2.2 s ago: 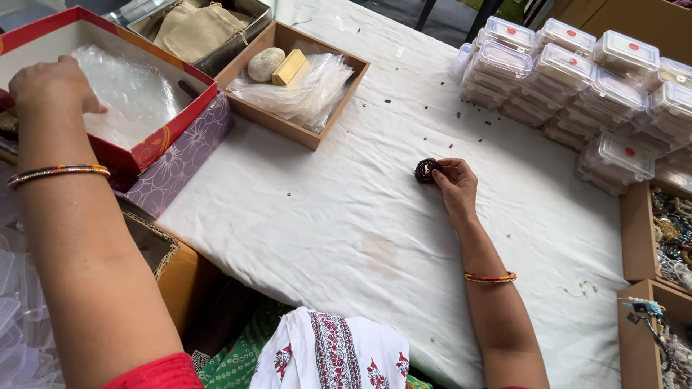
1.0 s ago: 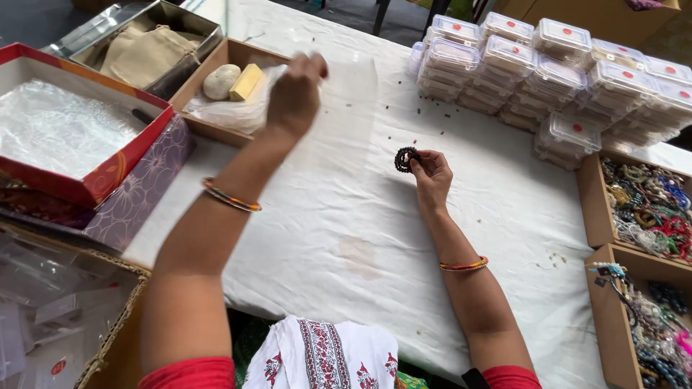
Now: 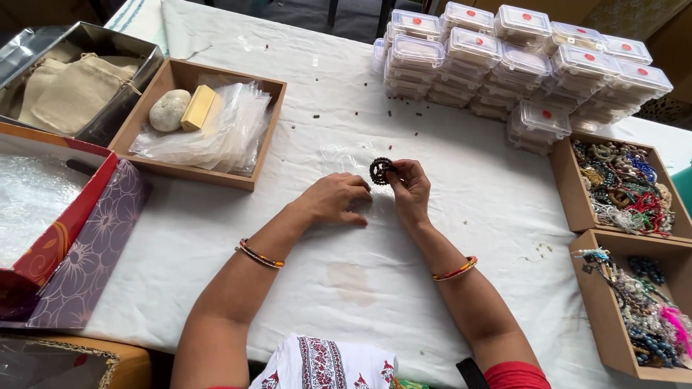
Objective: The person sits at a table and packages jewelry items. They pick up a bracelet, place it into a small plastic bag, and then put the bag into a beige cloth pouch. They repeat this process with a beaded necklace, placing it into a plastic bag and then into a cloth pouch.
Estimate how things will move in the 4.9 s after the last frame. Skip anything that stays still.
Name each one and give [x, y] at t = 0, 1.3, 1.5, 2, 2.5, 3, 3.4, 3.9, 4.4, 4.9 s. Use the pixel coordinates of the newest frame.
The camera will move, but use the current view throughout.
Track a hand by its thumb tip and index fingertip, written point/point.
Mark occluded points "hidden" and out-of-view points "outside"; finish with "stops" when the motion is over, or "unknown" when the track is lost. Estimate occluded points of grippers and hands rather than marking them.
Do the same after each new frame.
dark beaded bracelet: [381, 171] [371, 179] [381, 166] [357, 179] [369, 177] [382, 175] [381, 180] [377, 173] [368, 189] [362, 195]
small clear plastic bag: [348, 173] [358, 168] [345, 158] [343, 159] [348, 159] [383, 155] [381, 172] [379, 158] [377, 169] [376, 174]
left hand: [366, 216]/[365, 197] [361, 197]/[359, 196] [351, 191]/[360, 186] [340, 186]/[360, 169] [363, 176]/[377, 168] [360, 173]/[346, 146] [362, 179]/[370, 167] [359, 179]/[367, 168] [354, 187]/[364, 169] [354, 184]/[362, 167]
right hand: [389, 172]/[392, 164] [373, 182]/[376, 170] [384, 174]/[389, 164] [366, 193]/[360, 187] [359, 206]/[359, 186] [406, 164]/[401, 153] [400, 174]/[403, 166] [391, 183]/[395, 171] [383, 201]/[378, 177] [379, 199]/[379, 191]

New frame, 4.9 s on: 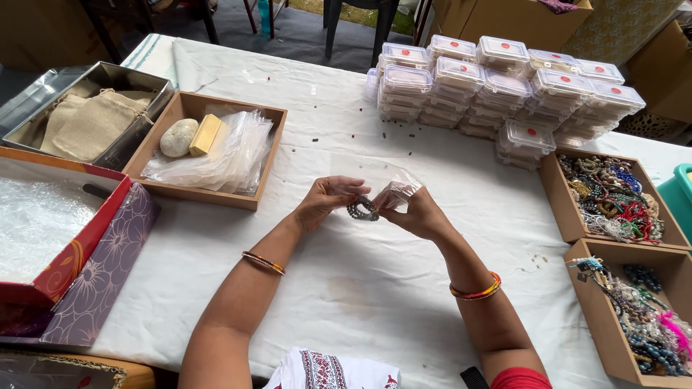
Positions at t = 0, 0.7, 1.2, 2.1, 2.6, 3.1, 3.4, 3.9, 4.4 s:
dark beaded bracelet: [362, 207] [346, 201] [354, 193] [352, 197] [353, 201] [344, 210] [343, 202] [352, 205] [349, 206]
left hand: [354, 198]/[361, 181] [343, 177]/[352, 174] [347, 187]/[356, 180] [353, 191]/[360, 176] [356, 197]/[362, 190] [354, 194]/[363, 192] [348, 183]/[357, 181] [355, 197]/[360, 188] [349, 195]/[356, 189]
right hand: [378, 211]/[377, 203] [369, 232]/[358, 196] [383, 198]/[371, 192] [378, 206]/[373, 185] [386, 198]/[374, 196] [369, 214]/[362, 202] [387, 190]/[406, 162] [393, 190]/[395, 181] [391, 196]/[391, 191]

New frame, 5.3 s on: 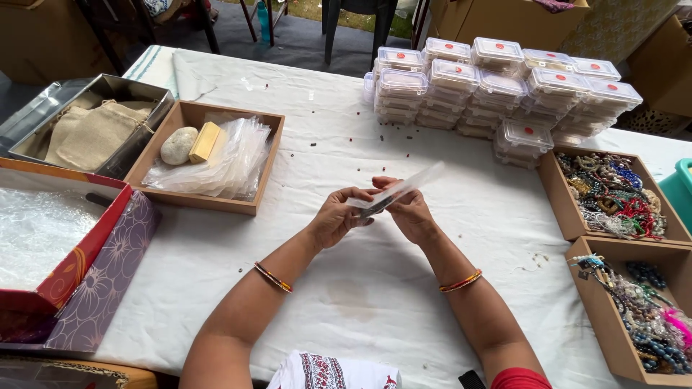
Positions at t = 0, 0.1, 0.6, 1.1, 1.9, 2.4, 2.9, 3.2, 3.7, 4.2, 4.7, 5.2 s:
dark beaded bracelet: [377, 205] [386, 193] [374, 210] [372, 216] [374, 216] [373, 216] [369, 217] [367, 218] [374, 199] [370, 213] [363, 221] [360, 216]
small clear plastic bag: [396, 190] [403, 174] [378, 189] [373, 197] [376, 200] [374, 200] [369, 209] [367, 217] [371, 200] [370, 213] [363, 221] [360, 216]
left hand: [364, 201]/[369, 197] [364, 198]/[375, 193] [369, 205]/[365, 191] [366, 200]/[366, 200] [369, 200]/[366, 199] [363, 197]/[363, 197] [359, 200]/[358, 198] [349, 206]/[358, 203] [350, 192]/[355, 199] [366, 202]/[360, 199] [361, 203]/[359, 204] [199, 138]/[191, 140]
right hand: [387, 204]/[387, 183] [395, 193]/[396, 186] [383, 194]/[379, 193] [378, 195]/[373, 196] [381, 197]/[375, 194] [378, 198]/[372, 194] [376, 208]/[371, 198] [381, 212]/[370, 202] [373, 206]/[370, 200] [376, 199]/[369, 193] [370, 203]/[363, 194] [366, 201]/[359, 198]

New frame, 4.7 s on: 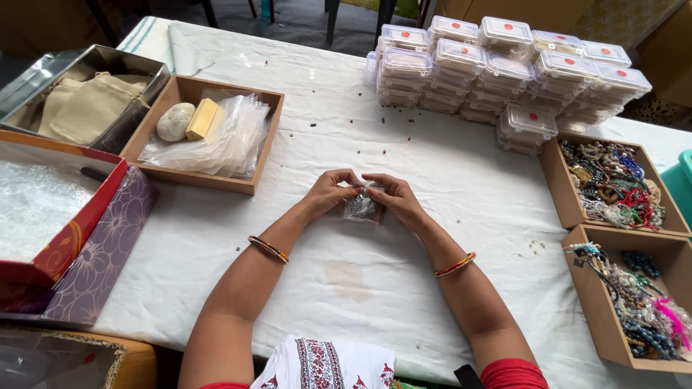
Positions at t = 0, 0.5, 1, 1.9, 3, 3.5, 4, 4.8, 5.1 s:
dark beaded bracelet: [363, 205] [360, 200] [360, 195] [369, 191] [369, 180] [372, 187] [377, 180] [379, 183] [384, 183]
small clear plastic bag: [363, 205] [360, 200] [360, 195] [369, 191] [369, 180] [372, 187] [377, 180] [379, 183] [384, 183]
beige drawstring cloth pouch: [90, 108] [90, 108] [90, 108] [321, 109] [348, 146] [349, 149] [346, 153] [361, 153] [366, 159]
left hand: [362, 187]/[360, 188] [196, 115]/[188, 117] [176, 82]/[137, 56] [315, 111]/[328, 110] [354, 167]/[360, 157] [348, 174]/[355, 159] [357, 179]/[364, 163] [361, 183]/[369, 176] [370, 181]/[363, 185]
right hand: [371, 187]/[364, 177] [367, 185]/[360, 182] [369, 183]/[362, 182] [383, 178]/[378, 173] [388, 175]/[388, 177] [388, 178]/[390, 179] [391, 180]/[395, 183] [382, 182]/[394, 186] [390, 178]/[403, 178]

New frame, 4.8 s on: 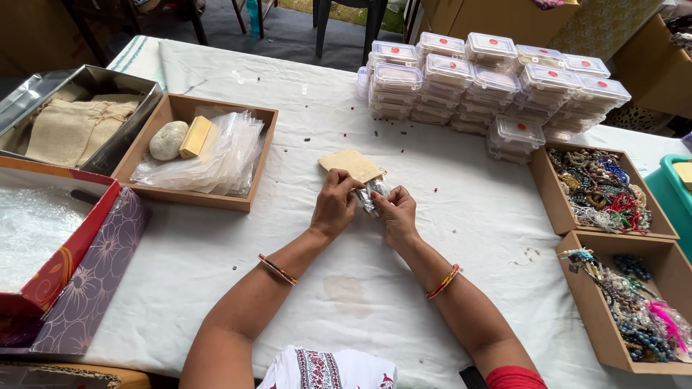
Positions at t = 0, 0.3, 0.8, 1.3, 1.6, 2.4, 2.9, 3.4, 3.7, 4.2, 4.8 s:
beige drawstring cloth pouch: [351, 166] [356, 171] [335, 160] [351, 166] [360, 169] [367, 184] [366, 183] [362, 186] [361, 188] [359, 189] [364, 194]
left hand: [353, 195]/[361, 188] [361, 193]/[354, 197] [339, 171]/[345, 167] [366, 192]/[363, 181] [368, 193]/[368, 185] [364, 212]/[353, 174] [361, 209]/[361, 204] [349, 192]/[351, 192] [352, 211]/[356, 194] [351, 205]/[349, 201] [356, 200]/[350, 191]
right hand: [374, 194]/[386, 197] [381, 189]/[394, 189] [361, 203]/[367, 190] [367, 198]/[381, 181] [372, 195]/[382, 183] [377, 205]/[374, 185] [361, 209]/[370, 190] [361, 215]/[366, 184] [377, 201]/[369, 196] [375, 211]/[368, 205] [364, 212]/[369, 203]

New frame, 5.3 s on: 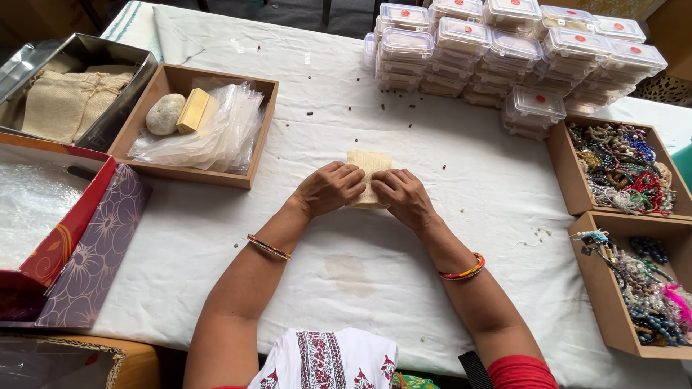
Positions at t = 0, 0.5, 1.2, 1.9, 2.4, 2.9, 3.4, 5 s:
beige drawstring cloth pouch: [369, 177] [368, 183] [364, 175] [365, 178] [368, 181] [364, 182] [363, 192] [387, 194]
left hand: [360, 185]/[357, 181] [353, 191]/[355, 190] [360, 165]/[351, 166] [354, 164]/[345, 161] [364, 169]/[359, 166] stops
right hand: [375, 188]/[374, 183] [381, 198]/[374, 191] [376, 168]/[379, 166] [376, 170]/[383, 167] [369, 177]/[374, 161] [367, 177]/[369, 166] [367, 175]/[370, 169] [388, 176]/[385, 174]

